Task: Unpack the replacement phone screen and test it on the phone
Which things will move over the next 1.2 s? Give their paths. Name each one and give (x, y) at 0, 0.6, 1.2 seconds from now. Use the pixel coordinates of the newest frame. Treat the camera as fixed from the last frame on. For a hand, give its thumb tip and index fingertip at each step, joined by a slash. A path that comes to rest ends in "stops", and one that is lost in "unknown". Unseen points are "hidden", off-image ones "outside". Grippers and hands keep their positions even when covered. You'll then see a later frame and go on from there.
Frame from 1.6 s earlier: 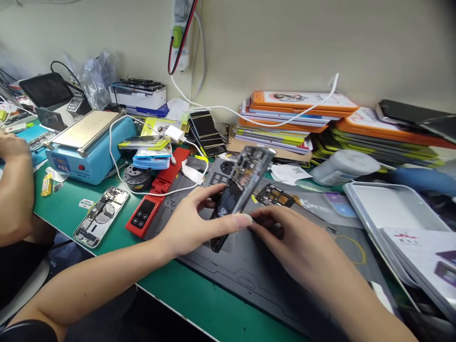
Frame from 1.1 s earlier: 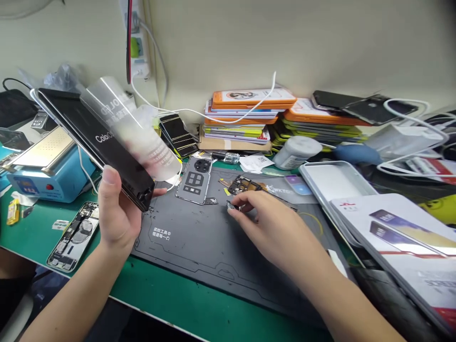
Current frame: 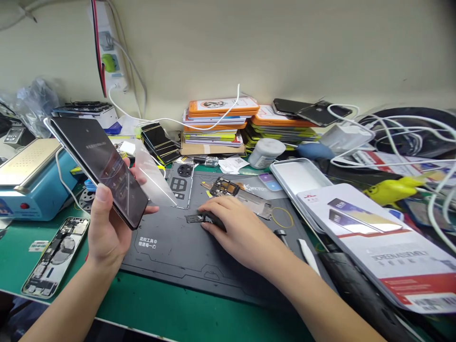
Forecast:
black smartphone with replacement screen: (100, 169) (117, 185) (171, 216)
clear protective film with white print: (155, 179) (169, 188) (216, 221)
small black phone component: (209, 219) (219, 221) hidden
left hand: (98, 183)/(127, 163) (94, 192)/(126, 163) (143, 206)/(188, 205)
right hand: (207, 221)/(200, 215) (214, 221)/(210, 219) (208, 327)/(179, 271)

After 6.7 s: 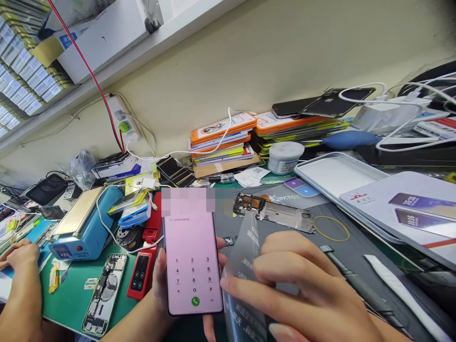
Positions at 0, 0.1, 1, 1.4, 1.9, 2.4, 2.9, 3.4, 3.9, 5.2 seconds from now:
black smartphone with replacement screen: (192, 256) (189, 249) (195, 243) (203, 252) (193, 249) (198, 250) (198, 251) (192, 248) stops
clear protective film with white print: (244, 271) (240, 269) (234, 252) (242, 271) (241, 280) (241, 267) (239, 251) (236, 261) (234, 251) (230, 250)
left hand: (158, 250)/(213, 243) (159, 241)/(211, 236) (171, 237)/(217, 234) (178, 245)/(220, 242) (164, 240)/(213, 233) (170, 244)/(223, 237) (170, 243)/(218, 237) (163, 241)/(212, 231) (163, 242)/(210, 232) (160, 241)/(208, 231)

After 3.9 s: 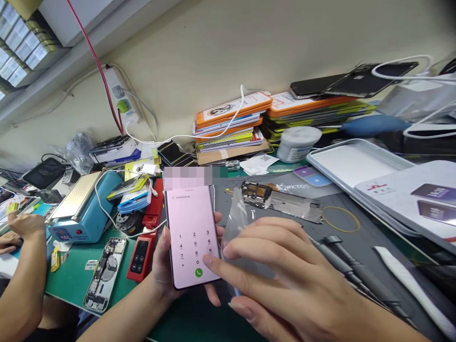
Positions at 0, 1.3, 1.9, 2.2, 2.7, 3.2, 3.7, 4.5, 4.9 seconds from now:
black smartphone with replacement screen: (192, 234) (191, 234) (216, 243) (225, 249) (220, 247) (207, 242) (205, 242) stops
clear protective film with white print: (239, 237) (234, 236) (259, 293) (269, 298) (266, 294) (256, 291) (254, 290) (259, 286) (254, 294)
left hand: (163, 227)/(213, 217) (159, 226)/(210, 216) (188, 242)/(232, 241) (201, 252)/(241, 252) (197, 248)/(239, 242) (176, 235)/(224, 236) (174, 237)/(224, 231) (175, 236)/(228, 231) (173, 238)/(224, 234)
right hand: (238, 286)/(214, 266) (239, 291)/(220, 285) (257, 256)/(223, 212) (257, 253)/(224, 202) (267, 246)/(236, 206) (253, 297)/(219, 263) (258, 291)/(224, 259) (253, 276)/(221, 240) (254, 295)/(226, 264)

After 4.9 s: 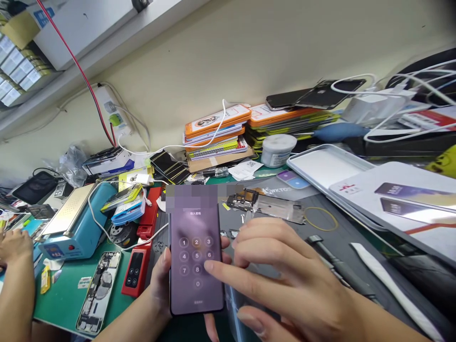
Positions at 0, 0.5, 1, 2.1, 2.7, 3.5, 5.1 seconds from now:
black smartphone with replacement screen: (195, 253) (196, 251) (198, 250) (189, 245) (190, 247) (190, 249) (182, 257)
clear protective film with white print: (244, 299) (244, 289) (246, 289) (236, 263) (240, 228) (233, 286) (251, 300)
left hand: (166, 248)/(214, 242) (167, 248)/(220, 245) (170, 249)/(217, 242) (160, 241)/(213, 232) (162, 243)/(211, 234) (163, 250)/(210, 230) (147, 264)/(197, 225)
right hand: (242, 300)/(214, 271) (236, 293)/(202, 250) (236, 283)/(205, 252) (241, 310)/(211, 294) (230, 331)/(201, 300) (241, 214)/(229, 205) (261, 213)/(240, 208)

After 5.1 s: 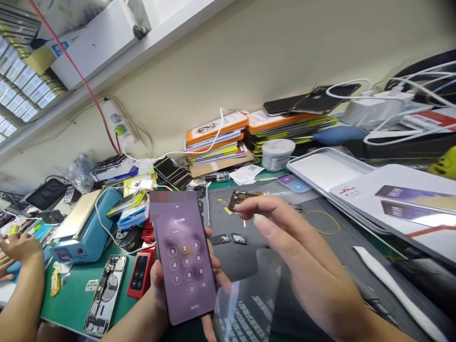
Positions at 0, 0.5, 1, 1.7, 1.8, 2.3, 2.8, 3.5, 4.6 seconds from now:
black smartphone with replacement screen: (183, 258) (191, 253) (190, 254) (193, 255) (192, 256) (194, 256) (195, 257) (194, 248) (180, 237)
clear protective film with white print: (248, 299) (242, 292) (249, 290) (249, 306) (249, 307) (249, 307) (251, 308) (242, 315) (240, 266)
left hand: (151, 265)/(197, 228) (166, 260)/(205, 229) (166, 260)/(201, 226) (168, 259)/(206, 231) (167, 258)/(206, 230) (168, 259)/(201, 220) (170, 259)/(207, 230) (167, 242)/(211, 237) (155, 234)/(196, 216)
right hand: (255, 216)/(236, 212) (259, 207)/(245, 205) unknown

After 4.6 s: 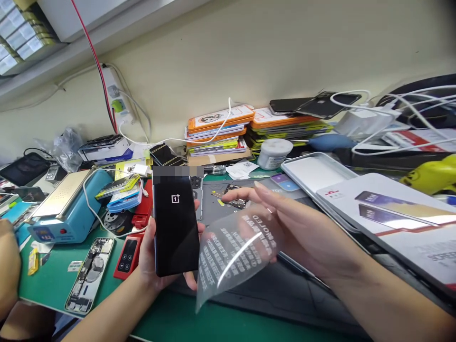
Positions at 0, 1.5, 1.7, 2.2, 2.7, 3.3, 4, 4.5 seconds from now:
black smartphone with replacement screen: (175, 222) (196, 229) (196, 229) (195, 227) (194, 228) (196, 229) stops
clear protective film with white print: (235, 252) (207, 238) (206, 238) (213, 235) (225, 237) (242, 247) (266, 262) (271, 259)
left hand: (151, 217)/(193, 203) (177, 217)/(220, 236) (177, 218)/(218, 236) (175, 217)/(215, 219) (173, 216)/(215, 216) (179, 219)/(215, 219) (175, 219)/(215, 216) (178, 219)/(219, 219)
right hand: (250, 183)/(223, 200) (241, 201)/(236, 205) (244, 196)/(243, 208) (254, 198)/(254, 209) (260, 197)/(267, 211) (263, 194)/(267, 208) (269, 194)/(285, 209) (268, 198)/(282, 212)

